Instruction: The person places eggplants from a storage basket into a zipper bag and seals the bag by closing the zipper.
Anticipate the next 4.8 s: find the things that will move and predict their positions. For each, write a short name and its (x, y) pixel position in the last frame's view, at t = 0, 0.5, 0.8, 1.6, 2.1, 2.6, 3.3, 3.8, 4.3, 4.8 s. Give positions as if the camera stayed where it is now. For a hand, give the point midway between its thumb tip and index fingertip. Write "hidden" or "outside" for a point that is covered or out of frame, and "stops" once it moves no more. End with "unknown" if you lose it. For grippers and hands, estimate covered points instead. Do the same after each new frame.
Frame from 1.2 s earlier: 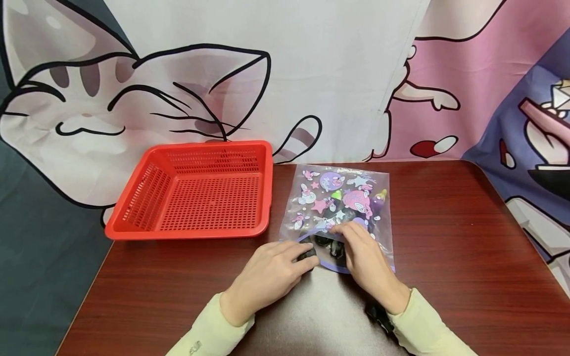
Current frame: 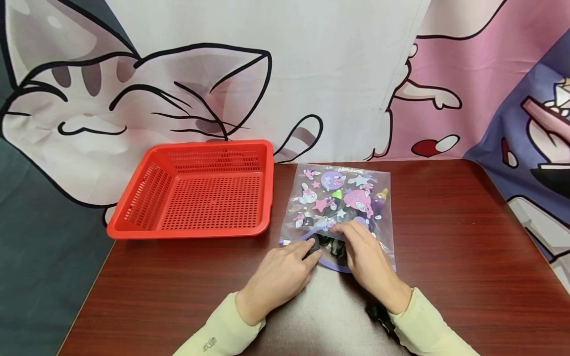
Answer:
dark purple eggplant: (312, 245) (313, 241) (315, 236) (314, 228) (314, 226) (314, 225) (313, 226) (313, 226) hidden hidden
left hand: (317, 258) (319, 253) (320, 250) (321, 242) (322, 240) (321, 241) (294, 247) (276, 249) (273, 254) (278, 260)

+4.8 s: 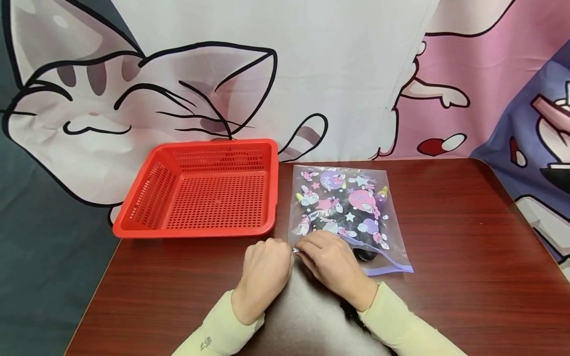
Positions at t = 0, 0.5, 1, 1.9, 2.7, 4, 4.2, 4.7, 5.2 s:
right hand: (296, 251) (297, 252) (300, 251) (307, 248) (313, 248) (322, 248) (324, 248) (327, 248) (328, 249)

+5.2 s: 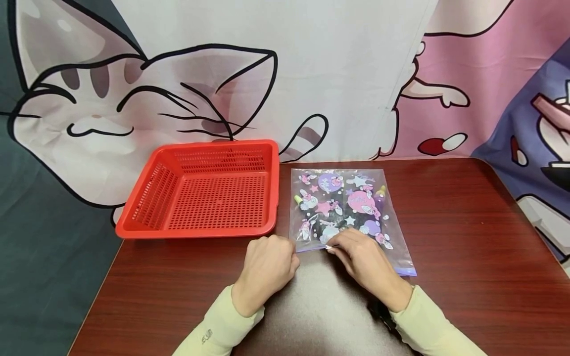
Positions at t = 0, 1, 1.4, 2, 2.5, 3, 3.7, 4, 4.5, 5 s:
right hand: (328, 249) (335, 250) (338, 250) (342, 251) (345, 250) (349, 251) (355, 251) (359, 251) (365, 253) (368, 252)

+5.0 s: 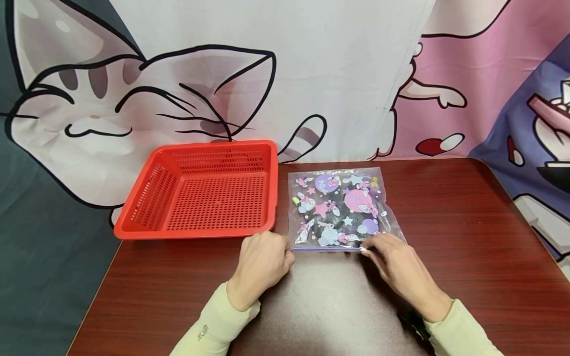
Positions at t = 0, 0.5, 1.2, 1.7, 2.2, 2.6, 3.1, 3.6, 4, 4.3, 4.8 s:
right hand: (365, 252) (369, 252) (371, 252) (374, 251) (380, 254) (383, 253) (387, 253) (390, 255) (393, 255) (395, 255) (398, 256)

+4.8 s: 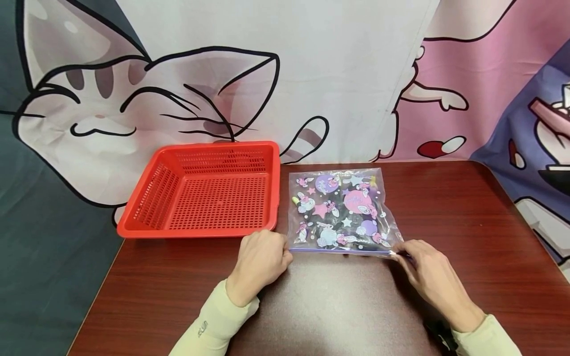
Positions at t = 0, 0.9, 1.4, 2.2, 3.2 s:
left hand: (276, 257) (275, 257) (275, 257) (274, 258) (284, 273)
right hand: (397, 256) (404, 258) (406, 258) (409, 261) (402, 269)

